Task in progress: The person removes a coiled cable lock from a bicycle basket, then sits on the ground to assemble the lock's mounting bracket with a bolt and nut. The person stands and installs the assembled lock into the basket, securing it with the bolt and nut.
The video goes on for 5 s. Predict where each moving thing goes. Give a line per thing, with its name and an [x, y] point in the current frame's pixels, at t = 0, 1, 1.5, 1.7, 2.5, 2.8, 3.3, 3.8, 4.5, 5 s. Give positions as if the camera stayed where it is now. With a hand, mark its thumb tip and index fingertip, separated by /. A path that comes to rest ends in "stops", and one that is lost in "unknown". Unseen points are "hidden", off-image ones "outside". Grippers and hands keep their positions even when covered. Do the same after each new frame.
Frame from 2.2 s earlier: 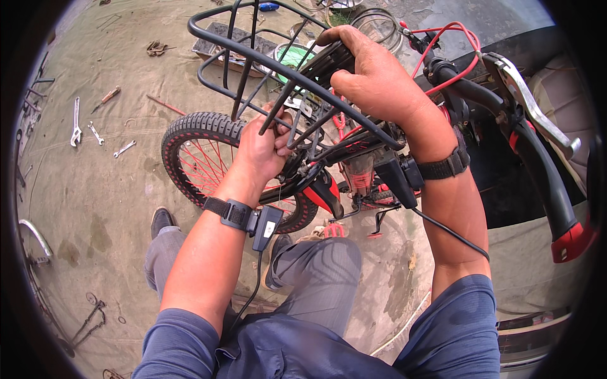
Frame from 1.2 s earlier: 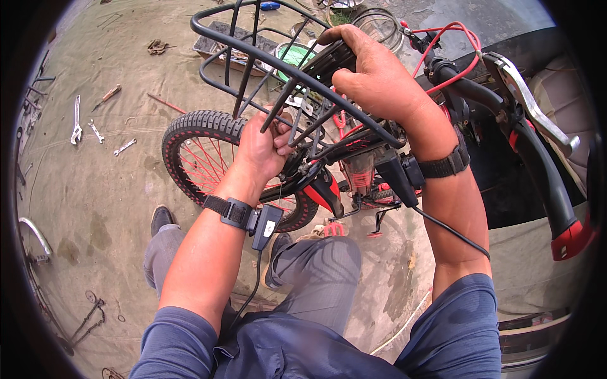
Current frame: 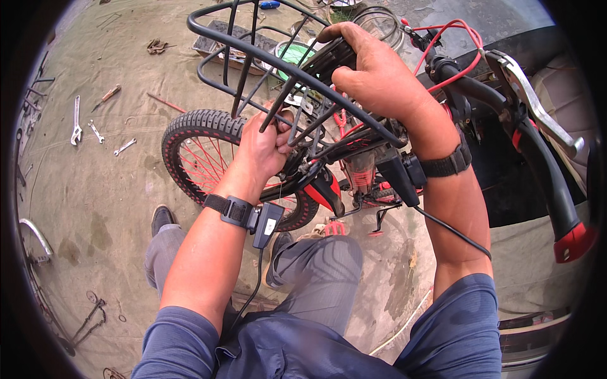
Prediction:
black folding hex key set: [330, 59] [331, 58] [339, 53] [335, 53] [349, 54] [348, 57] [350, 68] [367, 46] [465, 155] [398, 165]
small bolt with nut: hidden hidden hidden hidden hidden hidden [239, 134] [239, 131] [237, 126] [233, 124]
left hand: [274, 97]/[278, 116] [276, 100]/[286, 109] [280, 102]/[284, 104] [284, 103]/[284, 105] [268, 102]/[280, 103] [228, 100]/[253, 108] [224, 95]/[253, 104] [231, 99]/[255, 100] [231, 98]/[252, 98] [227, 95]/[252, 93]
right hand: [335, 71]/[323, 42] [337, 71]/[326, 43] [347, 57]/[342, 35] [349, 49]/[345, 32] [374, 36]/[356, 38] [368, 36]/[351, 42] [357, 31]/[346, 42] [387, 3]/[373, 7] [462, 112]/[475, 95] [432, 160]/[441, 145]

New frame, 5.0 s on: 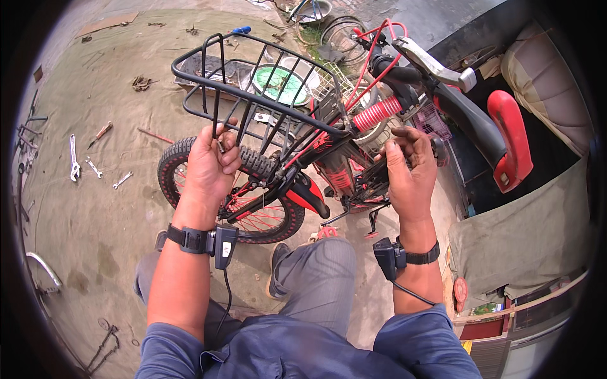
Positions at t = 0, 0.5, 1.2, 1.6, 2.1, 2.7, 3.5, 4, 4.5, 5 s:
black folding hex key set: [356, 155] [347, 167] [344, 166] [341, 167] [337, 168] [336, 168] [365, 161] [365, 162] [351, 167] [340, 169]
left hand: [214, 123]/[234, 119] [208, 124]/[229, 118] [201, 121]/[222, 119] [182, 148]/[187, 147] [165, 186]/[164, 172] [119, 169]/[126, 170] [87, 257]/[93, 245] [101, 256]/[99, 239] [102, 169]/[112, 164] [268, 94]/[263, 89]
right hand: [388, 146]/[396, 132] [351, 132]/[348, 120] [344, 131]/[339, 119] [343, 133]/[335, 121] [339, 132]/[331, 121] [340, 133]/[332, 123] [365, 129]/[360, 125] [361, 132]/[356, 125] [350, 133]/[344, 124] [340, 133]/[332, 120]

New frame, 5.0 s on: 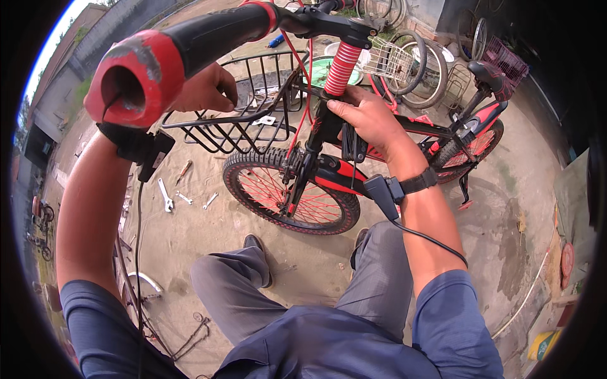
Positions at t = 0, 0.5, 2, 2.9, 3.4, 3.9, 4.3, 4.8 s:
black folding hex key set: [354, 142] [357, 158] [356, 159] [361, 157] [359, 160] [355, 154] [370, 153] [322, 275]
small metal plate with two holes: [265, 120] [265, 120] hidden hidden [211, 59] [139, 113] [208, 199] [294, 255]
left hand: [227, 107]/[226, 103] [234, 103]/[237, 98] [260, 68]/[261, 70] [252, 127]/[259, 121] [214, 74]/[208, 76] [148, 124]/[154, 121] [216, 206]/[220, 207] [299, 266]/[295, 264]
right hand: [329, 103]/[327, 92] [329, 113]/[328, 94] [331, 121]/[333, 91] [333, 117]/[332, 91] [332, 116]/[331, 95] [334, 113]/[335, 89] [358, 108]/[361, 95] [294, 259]/[293, 247]

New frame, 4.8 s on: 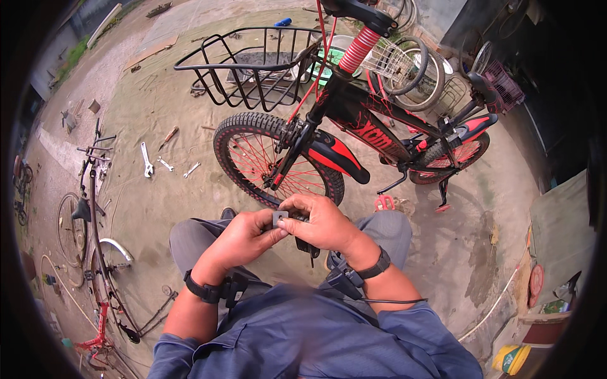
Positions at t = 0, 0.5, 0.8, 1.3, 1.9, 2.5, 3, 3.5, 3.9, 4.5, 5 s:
black folding hex key set: [306, 243] [310, 239] [308, 240] [300, 245] [301, 240] [300, 258] [304, 250] [313, 243] [310, 245] [306, 247] [302, 238]
small metal plate with two holes: [281, 219] [294, 209] [293, 209] [282, 222] [276, 229] [278, 232] [289, 225] [302, 217] [296, 218] [291, 220] [282, 222]
small silver bolt: hidden [246, 218] [256, 217] [274, 215] [272, 222] [277, 226] [291, 220] [304, 211] [298, 212] [293, 215] [282, 218]
left hand: [284, 231]/[280, 230] [245, 218]/[247, 203] [256, 216]/[262, 209] [265, 219]/[268, 217] [262, 224]/[270, 215] [270, 225]/[273, 220] [262, 222]/[272, 216] [261, 236]/[271, 217] [248, 225]/[265, 218] [246, 223]/[263, 214] [262, 230]/[268, 218]
right hand: [281, 223]/[280, 212] [302, 206]/[298, 200] [300, 206]/[298, 199] [288, 229]/[287, 218] [286, 245]/[282, 232] [285, 235]/[280, 222] [294, 224]/[290, 215] [305, 215]/[301, 207] [301, 217]/[296, 207] [295, 219]/[290, 211] [289, 223]/[286, 213]

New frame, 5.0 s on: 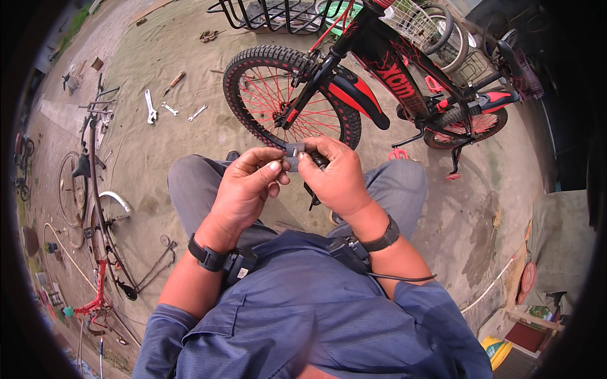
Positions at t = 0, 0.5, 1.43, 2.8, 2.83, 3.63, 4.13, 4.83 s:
black folding hex key set: [316, 176] [310, 171] hidden [312, 191] [314, 190] [307, 194] [296, 189] [290, 186]
small metal plate with two holes: [295, 156] [290, 155] [288, 161] [299, 163] [302, 161] [289, 173] [280, 181] [273, 179]
small bolt with nut: hidden hidden hidden [246, 174] [246, 175] [161, 157] [138, 154] [129, 155]
left hand: [272, 163]/[279, 152] [278, 161]/[282, 153] [278, 157]/[286, 166] [253, 156]/[254, 160] [249, 155]/[249, 159] [156, 143]/[161, 138] [131, 146]/[138, 140] [125, 151]/[131, 146]
right hand: [302, 158]/[300, 147] [300, 160]/[296, 143] [299, 160]/[297, 151] [304, 162]/[302, 157] [307, 160]/[305, 155] [292, 174]/[289, 169] [279, 180]/[282, 179] [273, 176]/[276, 175]

